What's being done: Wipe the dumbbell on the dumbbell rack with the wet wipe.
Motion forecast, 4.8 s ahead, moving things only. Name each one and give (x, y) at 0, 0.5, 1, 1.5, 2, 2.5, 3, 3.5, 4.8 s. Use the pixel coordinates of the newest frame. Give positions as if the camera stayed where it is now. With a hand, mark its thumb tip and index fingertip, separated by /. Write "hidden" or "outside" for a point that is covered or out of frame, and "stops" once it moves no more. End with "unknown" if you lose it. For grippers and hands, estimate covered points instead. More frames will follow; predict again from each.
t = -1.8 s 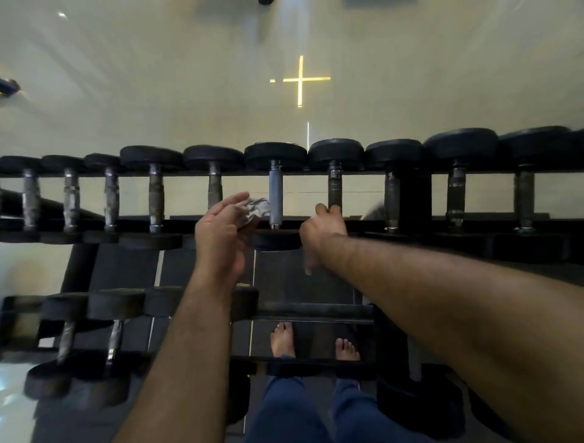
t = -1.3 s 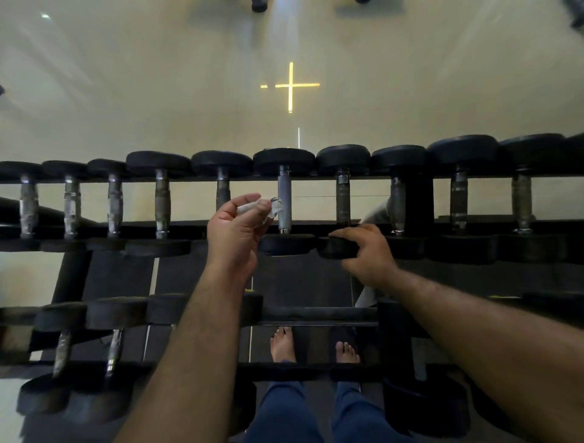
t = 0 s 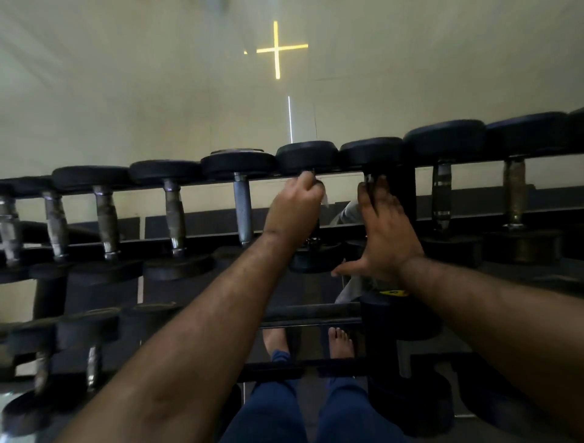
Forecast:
white wet wipe: hidden hidden (337, 242) (315, 243) (329, 234) (331, 240) (403, 313) (484, 295) (399, 195)
left hand: (308, 199)/(312, 193) (313, 202)/(315, 200) (322, 247)/(331, 245) (307, 244)/(310, 242) (320, 233)/(322, 233) (329, 234)/(341, 227) (403, 302)/(419, 287) (511, 316)/(493, 294) (383, 199)/(394, 185)
right hand: (328, 273)/(365, 179) (328, 273)/(367, 180) (330, 272)/(367, 180) (329, 272)/(365, 182) (330, 270)/(366, 183) (354, 299)/(396, 222) (411, 296)/(398, 283) (495, 279)/(481, 252) (406, 235)/(455, 178)

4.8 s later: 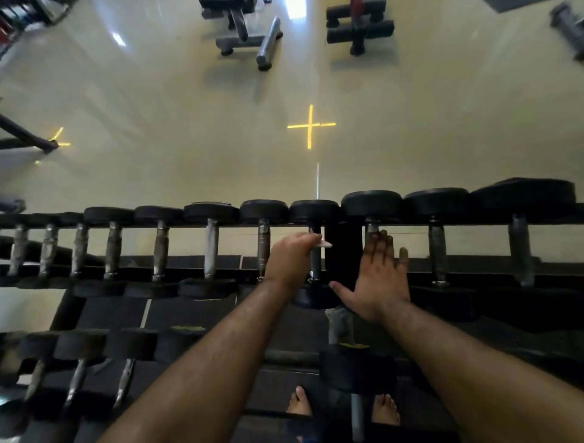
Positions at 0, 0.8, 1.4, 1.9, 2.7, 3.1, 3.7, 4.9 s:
white wet wipe: (323, 244) hidden hidden (305, 274) (259, 242) (249, 251) (300, 231) hidden
left hand: (310, 247)/(319, 235) (312, 249)/(323, 240) (313, 287)/(327, 282) (298, 272)/(306, 272) (259, 243)/(261, 234) (246, 255)/(249, 244) (289, 235)/(297, 226) (322, 285)/(333, 288)
right hand: (331, 280)/(376, 234) (319, 290)/(361, 237) (321, 294)/(355, 243) (321, 293)/(356, 244) (276, 310)/(294, 284) (299, 296)/(295, 287) (313, 288)/(368, 226) (311, 297)/(357, 234)

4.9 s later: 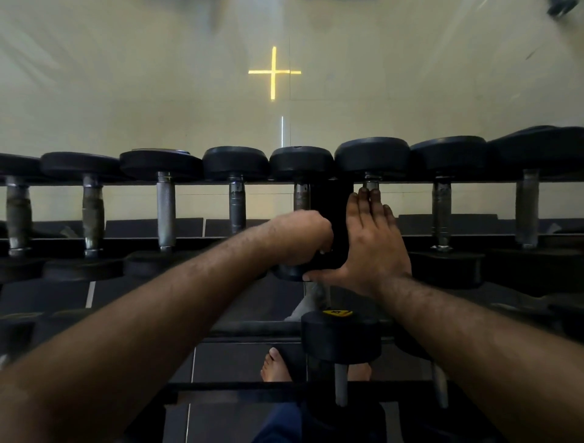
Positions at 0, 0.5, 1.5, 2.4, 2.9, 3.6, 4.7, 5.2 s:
white wet wipe: hidden (304, 243) (209, 200) (282, 188) (305, 239) (331, 240) (301, 184) (265, 217)
left hand: (312, 255)/(325, 258) (299, 239)/(309, 235) (209, 201)/(208, 189) (276, 195)/(282, 182) (298, 236)/(311, 232) (320, 239)/(332, 240) (289, 187)/(299, 185) (264, 220)/(271, 211)
right hand: (303, 273)/(355, 194) (302, 273)/(354, 196) (280, 267)/(281, 253) (314, 245)/(375, 186) (309, 259)/(375, 184) (308, 269)/(369, 190) (307, 265)/(371, 191) (302, 282)/(328, 207)

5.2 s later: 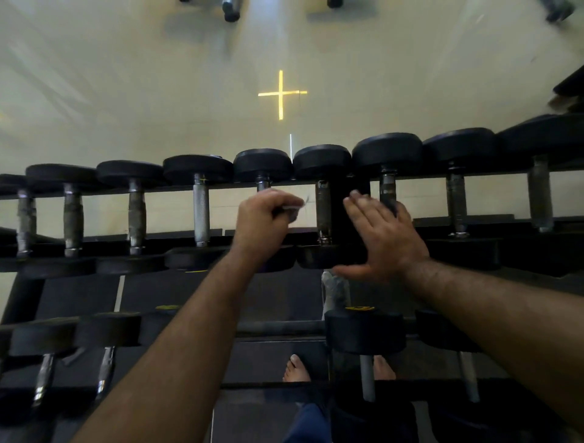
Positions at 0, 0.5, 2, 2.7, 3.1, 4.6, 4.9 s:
white wet wipe: (294, 208) (230, 210) (309, 216) hidden hidden (408, 183) (403, 207)
left hand: (293, 211)/(299, 202) (228, 215)/(230, 201) (298, 214)/(311, 213) (316, 205)/(325, 201) (324, 190)/(330, 189) (397, 191)/(403, 178) (390, 222)/(403, 216)
right hand: (330, 267)/(349, 199) (308, 257)/(304, 241) (327, 265)/(368, 180) (332, 267)/(367, 192) (331, 269)/(365, 195) (425, 250)/(460, 169) (421, 251)/(449, 174)

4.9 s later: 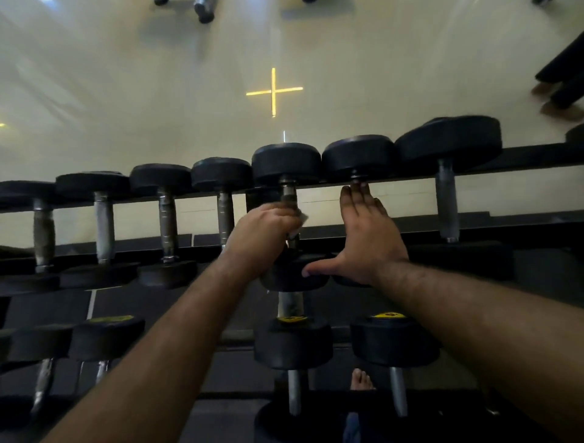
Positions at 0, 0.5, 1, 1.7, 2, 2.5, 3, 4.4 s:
white wet wipe: (299, 220) (299, 236) (299, 254) (284, 195) (284, 247) (302, 253) (262, 241) (231, 204)
left hand: (286, 236)/(300, 229) (299, 229)/(308, 226) (287, 253)/(305, 254) (266, 202)/(276, 194) (275, 249)/(285, 247) (292, 243)/(301, 242) (248, 237)/(265, 234) (213, 212)/(228, 196)
right hand: (298, 269)/(346, 184) (297, 272)/(346, 188) (297, 272)/(346, 188) (296, 271)/(346, 187) (297, 271)/(346, 189) (298, 269)/(344, 191) (300, 267)/(343, 195) (282, 297)/(269, 252)

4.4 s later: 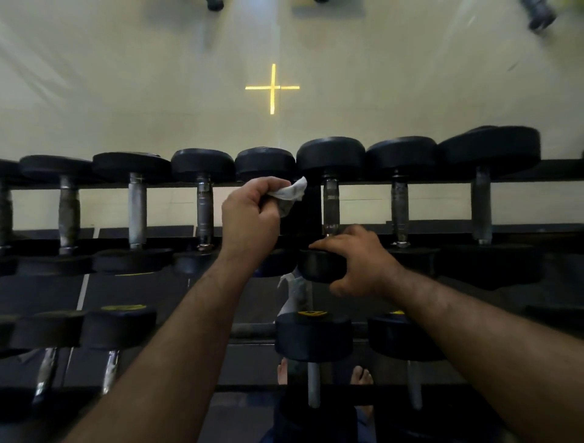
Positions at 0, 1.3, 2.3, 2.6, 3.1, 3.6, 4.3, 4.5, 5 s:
white wet wipe: (288, 194) (344, 227) (334, 187) (341, 215) (314, 220) (260, 195) (300, 195) (330, 185) (365, 223)
left hand: (269, 201)/(286, 186) (335, 222)/(346, 221) (327, 197)/(333, 187) (334, 212)/(344, 210) (312, 221)/(320, 214) (256, 207)/(259, 188) (294, 201)/(299, 185) (324, 189)/(333, 179) (358, 222)/(368, 219)
right hand: (327, 288)/(310, 244) (338, 267)/(379, 208) (338, 267)/(380, 208) (338, 266)/(379, 206) (337, 266)/(365, 210) (304, 262)/(304, 254) (338, 251)/(378, 189) (341, 262)/(387, 189) (343, 264)/(383, 191)

